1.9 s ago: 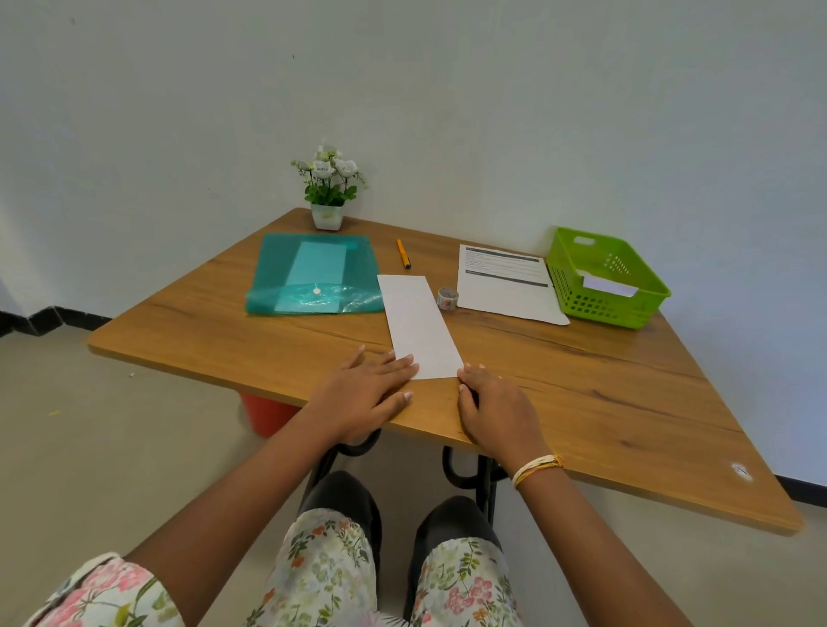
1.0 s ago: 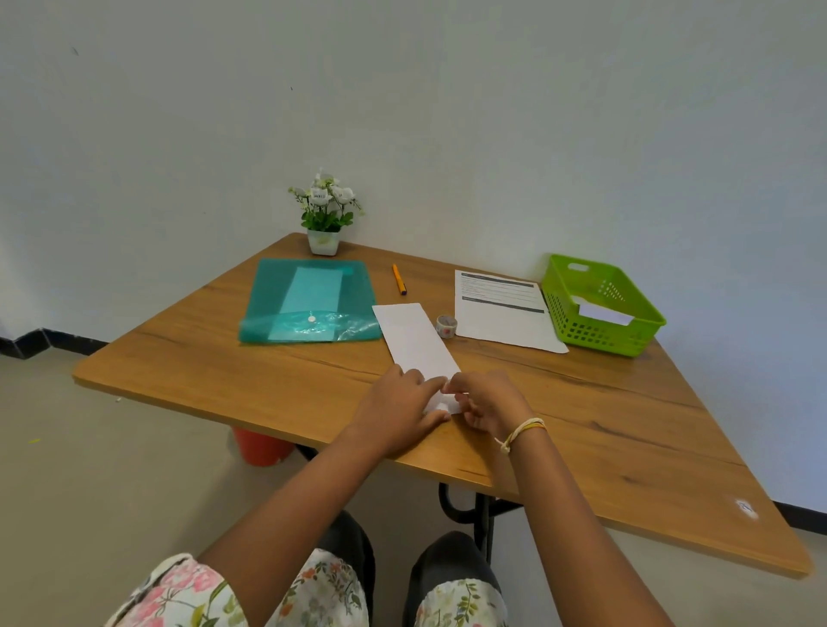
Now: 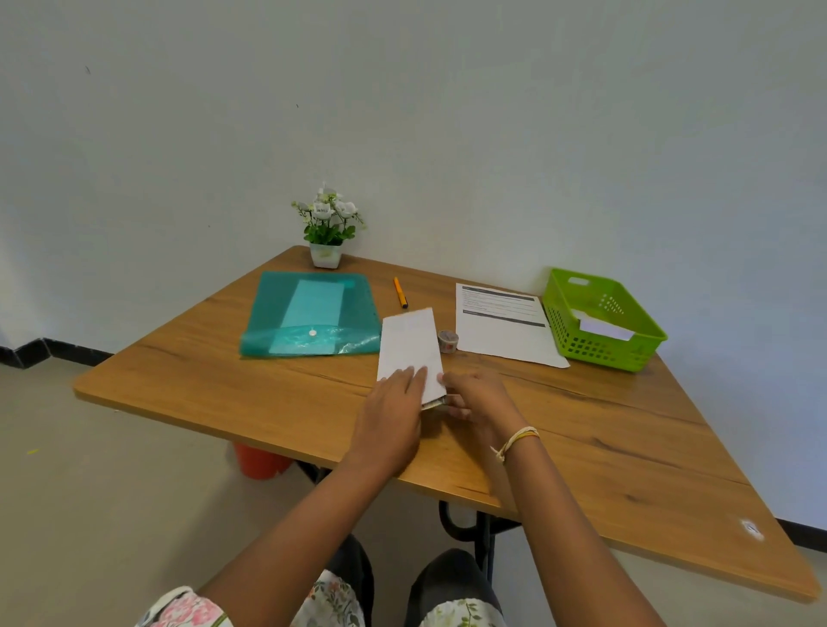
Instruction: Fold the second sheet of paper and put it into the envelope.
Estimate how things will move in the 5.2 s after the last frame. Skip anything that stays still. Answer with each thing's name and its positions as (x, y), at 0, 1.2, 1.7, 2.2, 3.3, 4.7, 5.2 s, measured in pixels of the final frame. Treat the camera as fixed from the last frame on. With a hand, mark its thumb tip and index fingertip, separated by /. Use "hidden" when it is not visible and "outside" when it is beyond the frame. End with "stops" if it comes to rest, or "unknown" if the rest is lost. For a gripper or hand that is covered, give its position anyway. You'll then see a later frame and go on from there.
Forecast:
long white envelope: (411, 357) (463, 386) (451, 386) (448, 383) (447, 374) stops
small roll of stamps: (447, 341) (447, 341) (447, 341) (447, 341) (465, 359) (463, 363) (458, 363)
left hand: (424, 403)/(423, 359) (378, 346)/(371, 356) (377, 349)/(368, 355) (426, 378)/(426, 364) (465, 366)/(460, 352) (454, 373)/(470, 361) (454, 374)/(463, 357)
right hand: (438, 375)/(438, 383) (539, 390)/(531, 400) (522, 385)/(531, 377) (498, 371)/(505, 363) (466, 372)/(471, 343) (459, 371)/(468, 354) (466, 370)/(469, 357)

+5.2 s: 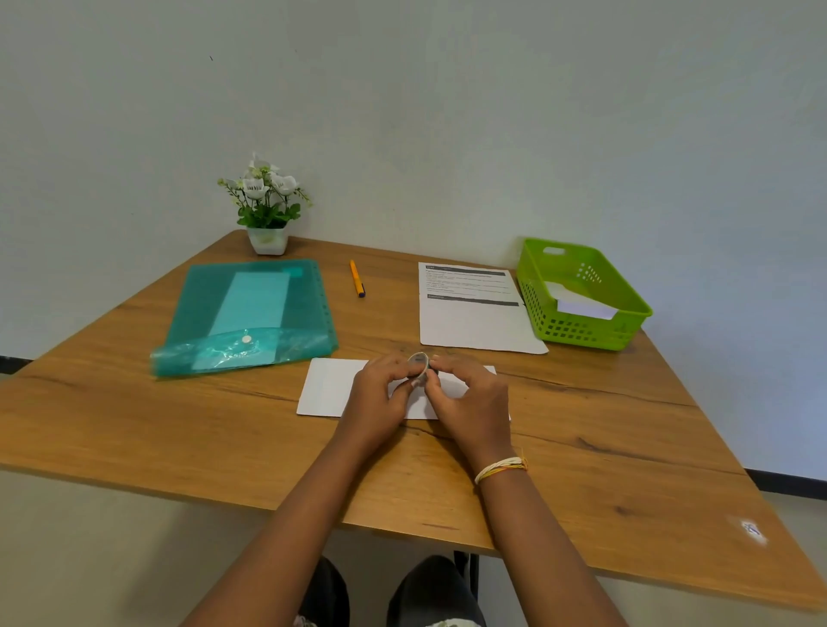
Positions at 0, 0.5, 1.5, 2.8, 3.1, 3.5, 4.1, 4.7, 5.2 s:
small roll of stamps: (419, 366) (424, 368) (404, 353) (406, 337) stops
small teal stamp: hidden hidden (455, 358) (445, 362) (450, 356) (478, 356) (479, 368) (471, 364) (473, 365)
left hand: (416, 377)/(426, 357) (417, 381)/(425, 361) (410, 367)/(412, 354) (429, 339)/(441, 362) (445, 360)/(446, 355) (456, 355)/(460, 347) (472, 381)/(468, 367) (473, 385)/(469, 354) (470, 386)/(470, 362)
right hand: (429, 374)/(431, 358) (434, 374)/(436, 372) (459, 364)/(462, 365) (451, 361)/(453, 358) (464, 358)/(464, 346) (485, 358)/(484, 356) (486, 366)/(487, 367) (480, 366)/(480, 371) (478, 364)/(481, 368)

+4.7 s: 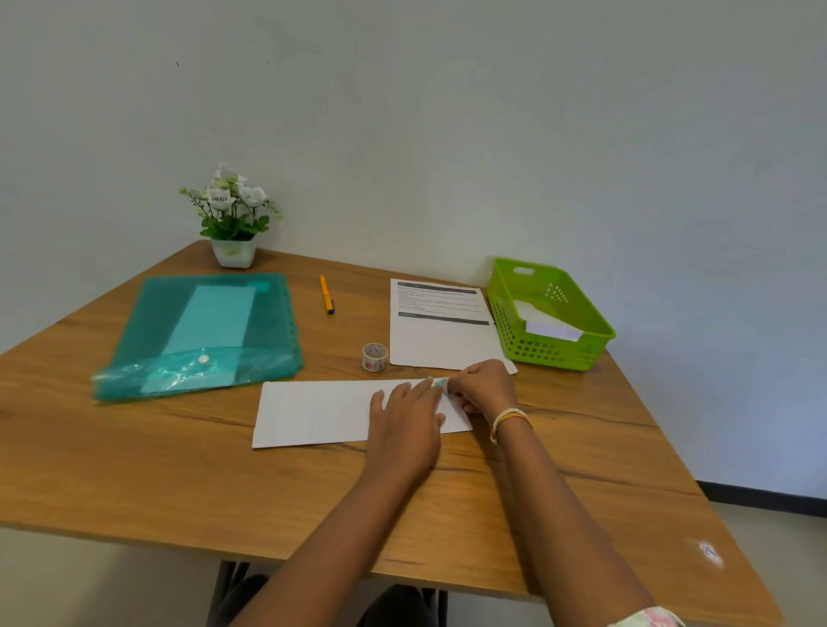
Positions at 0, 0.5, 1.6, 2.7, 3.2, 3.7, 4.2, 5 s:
long white envelope: (360, 410) (360, 410) (360, 410) (369, 446) (416, 482) (444, 384) (529, 311) (548, 314)
small teal stamp: (439, 385) (441, 387) (442, 390) (432, 383) (416, 386) (390, 301) (494, 251) hidden
left hand: (441, 408)/(437, 375) (439, 408)/(439, 383) (440, 405)/(436, 383) (408, 411)/(378, 393) (423, 434)/(391, 414) (421, 351)/(412, 347) (526, 334)/(508, 313) (508, 334)/(494, 305)
right hand: (448, 387)/(449, 392) (447, 385)/(450, 389) (449, 408)/(439, 389) (460, 401)/(443, 378) (466, 410)/(462, 399) (490, 385)/(496, 416) (556, 341)/(550, 339) (569, 316)/(572, 317)

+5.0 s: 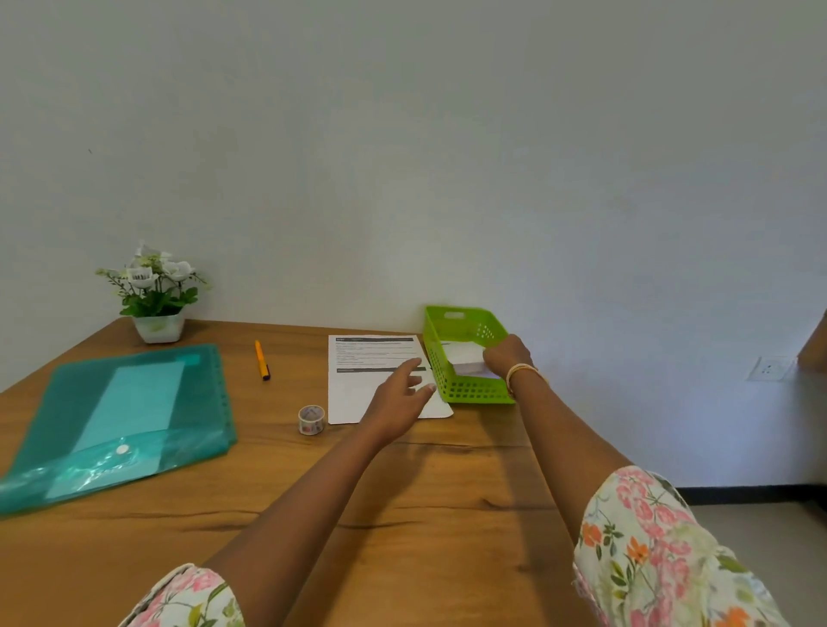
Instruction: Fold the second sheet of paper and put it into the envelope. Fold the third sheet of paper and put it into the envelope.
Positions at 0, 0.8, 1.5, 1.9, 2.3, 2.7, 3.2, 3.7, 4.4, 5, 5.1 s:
printed sheet of paper: (381, 376) (381, 376) (374, 415) (354, 462) (444, 547) (404, 519) (384, 495) (381, 500) (390, 496) (370, 481) (370, 483)
left hand: (433, 382)/(419, 355) (333, 462)/(336, 437) (308, 447)/(309, 423) (299, 455)/(301, 434) (277, 463)/(268, 426) (308, 480)/(298, 441) (299, 469)/(275, 446) (277, 457)/(278, 424) (326, 498)/(321, 458) (316, 484)/(306, 445) (308, 481)/(302, 445)
right hand: (489, 356)/(492, 357) (377, 433)/(383, 410) (364, 460)/(374, 469) (320, 488)/(328, 490) (326, 486)/(326, 471) (346, 483)/(321, 452) (333, 500)/(356, 455) (352, 484)/(353, 472) (343, 479)/(355, 443) (301, 526)/(337, 465) (284, 546)/(334, 467)

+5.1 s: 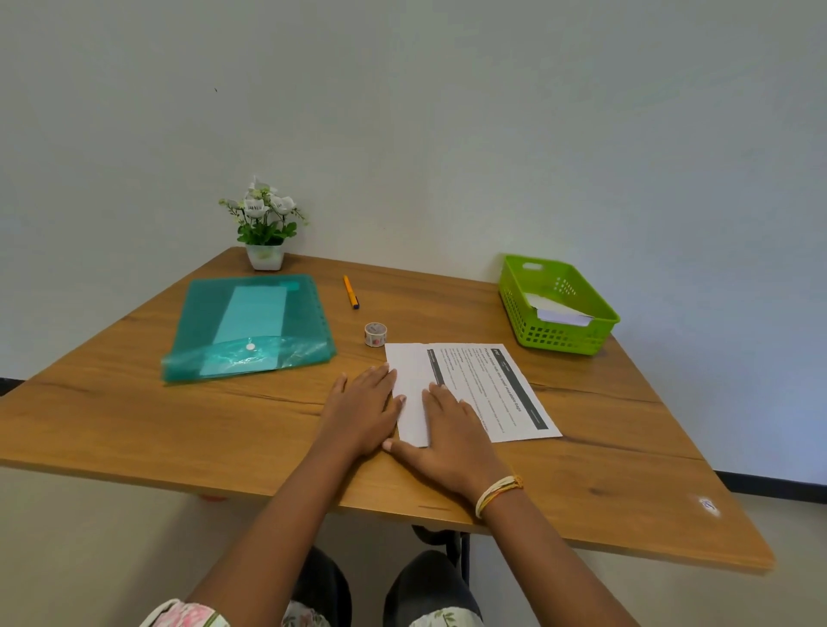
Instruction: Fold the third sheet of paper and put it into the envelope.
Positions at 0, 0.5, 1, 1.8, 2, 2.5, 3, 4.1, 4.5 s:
printed sheet of paper: (467, 390) (475, 388) (446, 376) (442, 388) (442, 387) (440, 385) (438, 376) (437, 389) (422, 384)
left hand: (401, 391)/(394, 363) (396, 393)/(403, 372) (395, 381)/(400, 372) (419, 403)/(422, 380) (417, 403)/(415, 373) (408, 396)/(404, 368) (409, 386)/(392, 335) (416, 400)/(425, 382) (406, 394)/(410, 380)
right hand: (386, 435)/(423, 384) (421, 412)/(427, 392) (422, 405)/(417, 389) (454, 406)/(467, 386) (448, 404)/(455, 380) (412, 418)/(422, 396) (467, 378)/(463, 372) (479, 398)/(476, 389) (423, 398)/(423, 371)

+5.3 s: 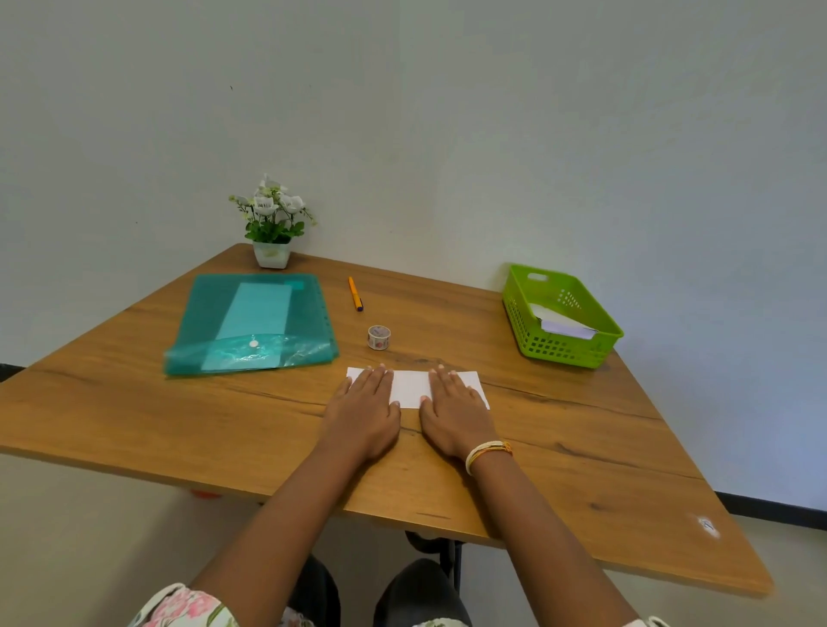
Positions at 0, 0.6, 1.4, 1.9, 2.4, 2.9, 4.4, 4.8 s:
printed sheet of paper: (415, 389) (417, 389) (437, 383) (423, 380) stops
teal plastic folder: (253, 324) (253, 324) (253, 324) (246, 321) (271, 325) (277, 328) (287, 320) (287, 320)
long white envelope: (255, 326) (255, 326) (255, 326) (255, 326) (280, 324) (281, 324) (418, 303) (399, 299)
left hand: (397, 395)/(388, 361) (390, 393)/(370, 359) (328, 386)/(338, 376) (274, 382)/(277, 369) (245, 370)/(259, 352) (247, 378)/(246, 394) (267, 358)/(250, 379) (247, 378)/(256, 341)
right hand: (423, 394)/(432, 366) (445, 392)/(466, 370) (380, 383)/(386, 354) (282, 354)/(294, 326) (348, 373)/(332, 364) (334, 363)/(338, 373) (468, 311)/(474, 304) (441, 314)/(448, 320)

